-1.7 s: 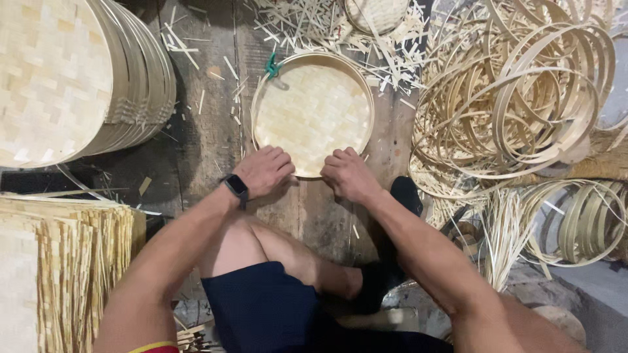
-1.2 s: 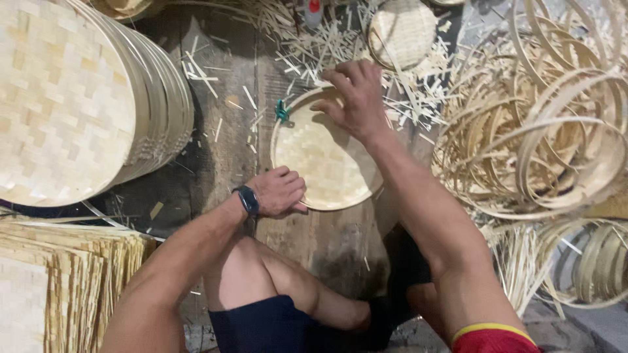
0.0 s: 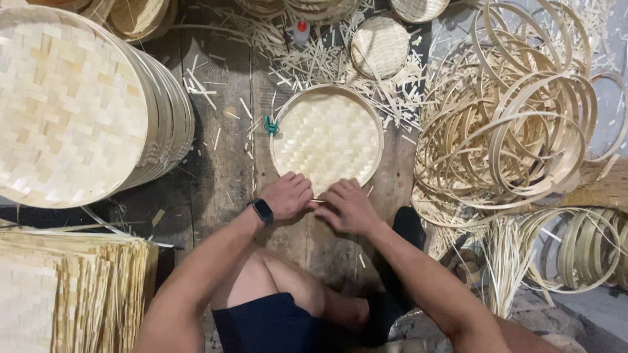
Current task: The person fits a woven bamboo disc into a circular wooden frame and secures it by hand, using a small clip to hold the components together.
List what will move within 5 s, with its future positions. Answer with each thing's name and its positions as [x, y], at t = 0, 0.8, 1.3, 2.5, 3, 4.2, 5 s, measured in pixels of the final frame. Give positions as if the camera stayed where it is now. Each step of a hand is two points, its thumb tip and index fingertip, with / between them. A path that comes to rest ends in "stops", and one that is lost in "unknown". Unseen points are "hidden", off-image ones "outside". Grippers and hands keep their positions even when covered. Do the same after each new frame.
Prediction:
round woven bamboo tray with rim: [327, 143] [326, 142] [325, 142] [324, 148] [339, 147] [327, 149] [320, 141]
small green clip: [271, 126] [271, 126] [271, 126] [271, 126] [280, 135] [270, 133] [270, 133]
left hand: [313, 205]/[307, 194] [289, 199]/[298, 190] [297, 200]/[294, 193] [301, 203]/[292, 194] [329, 202]/[318, 194] [306, 207]/[297, 196] [286, 198]/[286, 193]
right hand: [320, 210]/[325, 200] [326, 202]/[328, 197] [327, 204]/[333, 190] [367, 114]/[379, 122] [400, 80]/[392, 90] [289, 141]/[282, 102] [326, 201]/[325, 198]

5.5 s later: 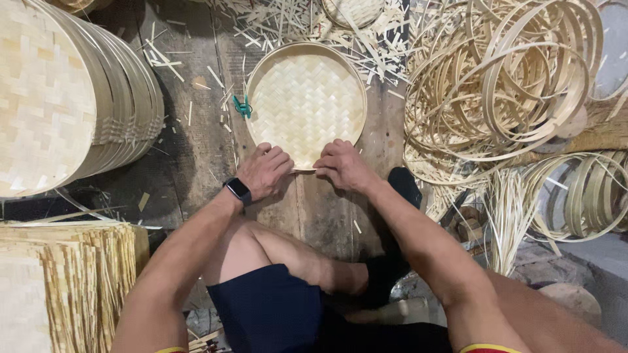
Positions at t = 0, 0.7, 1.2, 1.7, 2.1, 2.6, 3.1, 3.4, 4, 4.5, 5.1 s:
small green clip: [241, 106] [243, 117] [242, 127] stops
left hand: [283, 176]/[290, 166] [296, 172]/[295, 167] [285, 173]/[288, 159] [283, 171]/[285, 160] [284, 172]/[283, 164] [285, 171]/[283, 163] [285, 169]/[290, 161] [291, 171]/[295, 163] [295, 168]/[297, 164] [298, 167]/[298, 162] [288, 169]/[290, 159]
right hand: [318, 173]/[316, 167] [301, 187]/[306, 151] [303, 176]/[308, 170] [302, 174]/[306, 165] [308, 173]/[309, 170] [306, 170]/[305, 167] [301, 172]/[309, 166] [318, 166]/[314, 160] [318, 169]/[312, 163] [321, 165]/[316, 162] [301, 171]/[306, 167]

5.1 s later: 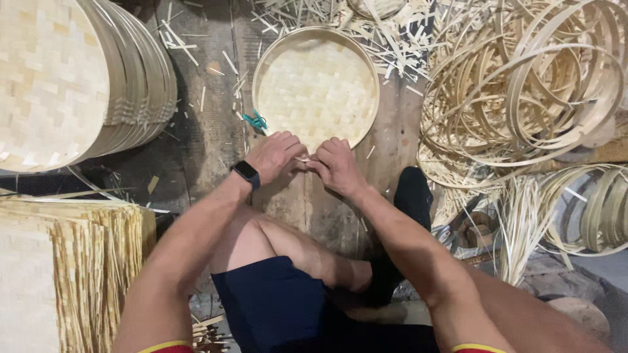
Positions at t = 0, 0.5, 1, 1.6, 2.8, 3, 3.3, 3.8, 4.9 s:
round woven bamboo tray with rim: [316, 92] [313, 92] [313, 89] [313, 90] [314, 92] [314, 91] [313, 90] [316, 92] [296, 128]
small green clip: [255, 121] [255, 121] [255, 121] [255, 121] [255, 121] [255, 121] [255, 121] [255, 121] [211, 122]
left hand: [295, 162]/[298, 152] [292, 157]/[289, 150] [282, 152]/[297, 132] [281, 145]/[287, 141] [277, 153]/[284, 141] [279, 152]/[285, 138] [277, 150]/[285, 137] [280, 143]/[283, 139] [292, 155]/[284, 141]
right hand: [308, 165]/[314, 161] [310, 157]/[309, 156] [308, 151]/[312, 150] [310, 148]/[313, 148] [307, 150]/[308, 147] [306, 146]/[310, 143] [309, 153]/[308, 148] [314, 164]/[310, 160] [303, 157]/[313, 143]

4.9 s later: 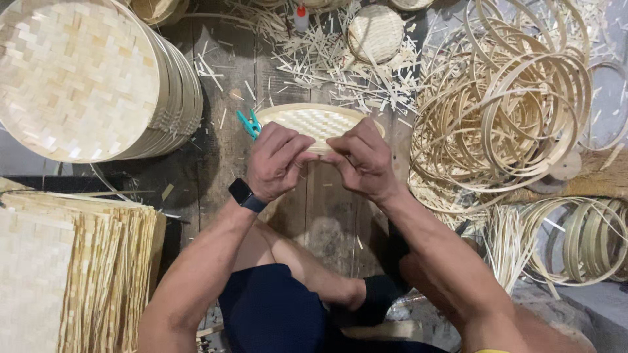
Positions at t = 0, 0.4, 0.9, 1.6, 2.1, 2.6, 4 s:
round woven bamboo tray with rim: [319, 132] [316, 135] [304, 125] [304, 125] [317, 135] [315, 163] [325, 144]
small green clip: [249, 124] [262, 146] [250, 140] [250, 140] [262, 129] [293, 120] hidden
left hand: [314, 154]/[309, 142] [304, 188]/[307, 180] [279, 168]/[265, 176] [305, 178]/[302, 190] [298, 179]/[288, 185] [268, 169]/[264, 158] [289, 157]/[291, 129]
right hand: [322, 157]/[332, 145] [335, 195]/[334, 185] [335, 169]/[347, 174] [317, 184]/[327, 176] [317, 193]/[321, 177] [292, 109]/[292, 102] [370, 155]/[362, 131]

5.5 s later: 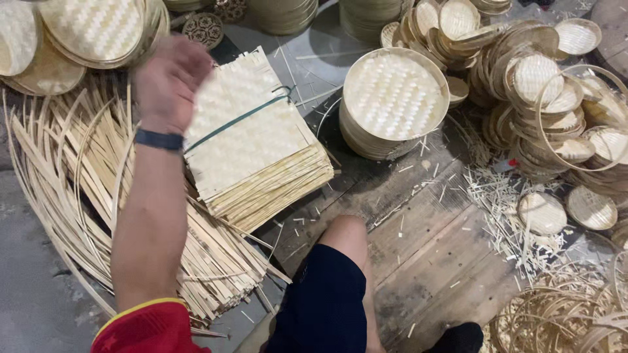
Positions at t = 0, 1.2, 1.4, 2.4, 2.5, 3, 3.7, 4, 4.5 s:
round woven bamboo tray with rim: [396, 94] [398, 188] [405, 244] [430, 249] [434, 251] [414, 242] [407, 241] stops
thin bamboo hoop: hidden hidden hidden outside [599, 349] [417, 245] [409, 240] stops
left hand: [165, 39]/[188, 43] [341, 151]/[339, 145] [370, 210]/[371, 201] [412, 207]/[412, 196] [436, 212]/[437, 203] [419, 201]/[424, 200] [413, 203]/[419, 198] [417, 202]/[419, 199] [418, 202]/[424, 201]
right hand: [513, 315]/[512, 320] [513, 224]/[510, 227] [517, 231]/[518, 231] outside outside [462, 253]/[466, 249] [456, 248]/[461, 243] [455, 251]/[462, 244] [453, 222]/[446, 227]

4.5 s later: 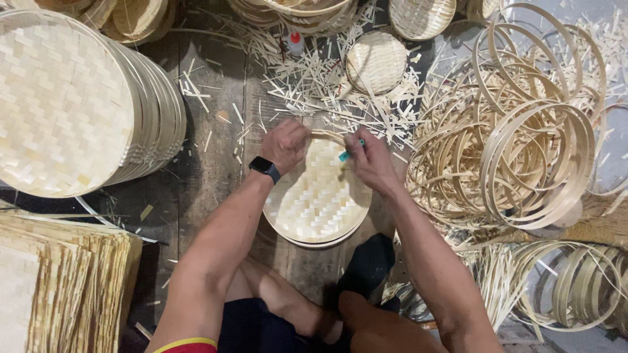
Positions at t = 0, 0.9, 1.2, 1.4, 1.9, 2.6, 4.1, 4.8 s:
small green clip: [349, 152] [329, 127] [329, 127] [329, 127] [329, 127] [301, 120] [266, 137] [265, 141]
round woven bamboo tray with rim: [317, 188] [310, 186] [317, 184] [318, 183] [316, 182] [313, 176] [315, 167] [310, 169]
thin bamboo hoop: [317, 189] [310, 188] [317, 186] [318, 184] [316, 182] [313, 176] [315, 167] [310, 167]
left hand: [304, 137]/[308, 134] [307, 146]/[304, 128] [281, 238]/[285, 225] [284, 237]/[286, 224] [290, 230]/[284, 223] [286, 233]/[281, 221] [287, 221]/[281, 210] [296, 223]/[287, 214]
right hand: [349, 138]/[348, 144] [333, 187]/[341, 175] [335, 242]/[333, 234] [331, 239]/[338, 232] [330, 237]/[334, 230] [334, 237]/[323, 227] [342, 224]/[346, 220] [285, 131]/[298, 117]

